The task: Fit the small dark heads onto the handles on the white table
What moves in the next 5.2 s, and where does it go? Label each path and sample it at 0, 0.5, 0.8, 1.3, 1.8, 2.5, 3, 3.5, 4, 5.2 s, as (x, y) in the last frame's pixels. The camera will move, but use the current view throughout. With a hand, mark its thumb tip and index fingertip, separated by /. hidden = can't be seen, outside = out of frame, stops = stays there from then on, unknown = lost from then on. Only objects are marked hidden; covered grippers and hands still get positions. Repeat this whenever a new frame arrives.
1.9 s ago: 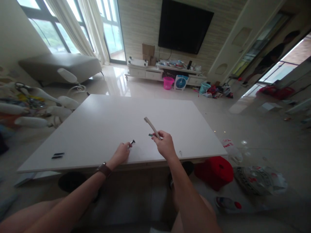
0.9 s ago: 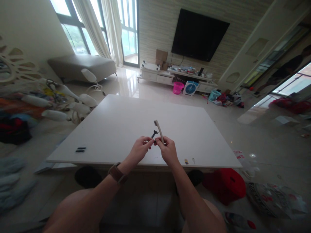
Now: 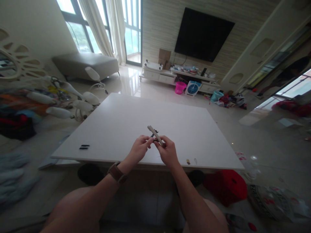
beige toothbrush: (157, 137) (156, 138) (156, 138) (156, 138) (160, 136) (169, 134) (166, 134) stops

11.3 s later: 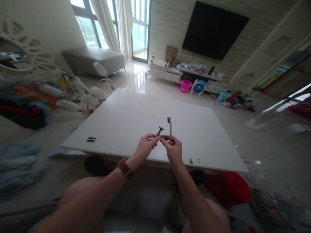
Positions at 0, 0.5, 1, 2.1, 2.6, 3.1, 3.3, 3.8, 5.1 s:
beige toothbrush: (171, 132) hidden hidden (172, 134) (174, 134) (176, 133) (175, 133) (171, 132) (161, 140)
black and silver razor handle: (157, 134) (157, 134) (151, 135) (153, 139) (143, 142) (143, 143) (143, 144) (142, 146) (142, 146)
small dark razor cartridge: (160, 136) (161, 136) (154, 138) (164, 138) (165, 137) (167, 137) (164, 137) (155, 130) (152, 132)
left hand: (161, 137)/(160, 140) (161, 136)/(159, 139) (153, 138)/(152, 141) (152, 143)/(155, 142) (143, 142)/(145, 143) (151, 143)/(151, 142) (163, 141)/(163, 141) (157, 131)/(156, 131) (153, 133)/(153, 135)

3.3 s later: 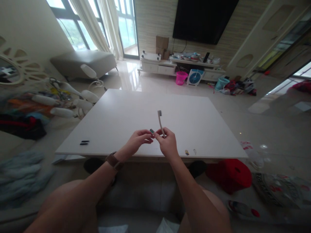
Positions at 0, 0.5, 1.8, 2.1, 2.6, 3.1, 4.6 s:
beige toothbrush: (161, 126) (157, 126) (149, 136) (149, 136) (150, 133) (159, 129) (151, 136)
small dark razor cartridge: (152, 131) (113, 126) (107, 131) (110, 131) (115, 132) (114, 135) (54, 124)
left hand: (152, 136)/(153, 136) (142, 126)/(143, 127) (139, 129)/(141, 131) (140, 129)/(141, 131) (141, 130)/(142, 132) (142, 132)/(143, 134) (130, 122)/(130, 121)
right hand: (154, 133)/(156, 136) (153, 129)/(153, 131) (151, 138)/(149, 137) (151, 138)/(149, 138) (152, 138)/(149, 138) (157, 132)/(156, 131) (153, 138)/(153, 137)

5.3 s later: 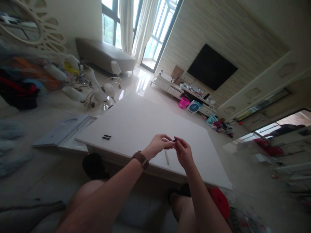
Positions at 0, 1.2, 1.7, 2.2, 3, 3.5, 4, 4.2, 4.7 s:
small dark razor cartridge: (175, 140) (208, 172) (208, 169) (207, 165) stops
left hand: (178, 143)/(173, 141) (180, 145)/(180, 148) (182, 150)/(181, 152) (180, 153)/(180, 156) (184, 156)/(181, 160) (187, 153)/(184, 152) (179, 145)/(179, 142) (180, 148)/(180, 145) (184, 156)/(183, 155)
right hand: (177, 142)/(175, 138) (210, 172)/(211, 175) (209, 172)/(208, 171) (208, 167)/(209, 167) (159, 153)/(155, 148) (120, 144)/(120, 141) (105, 140)/(105, 135) stops

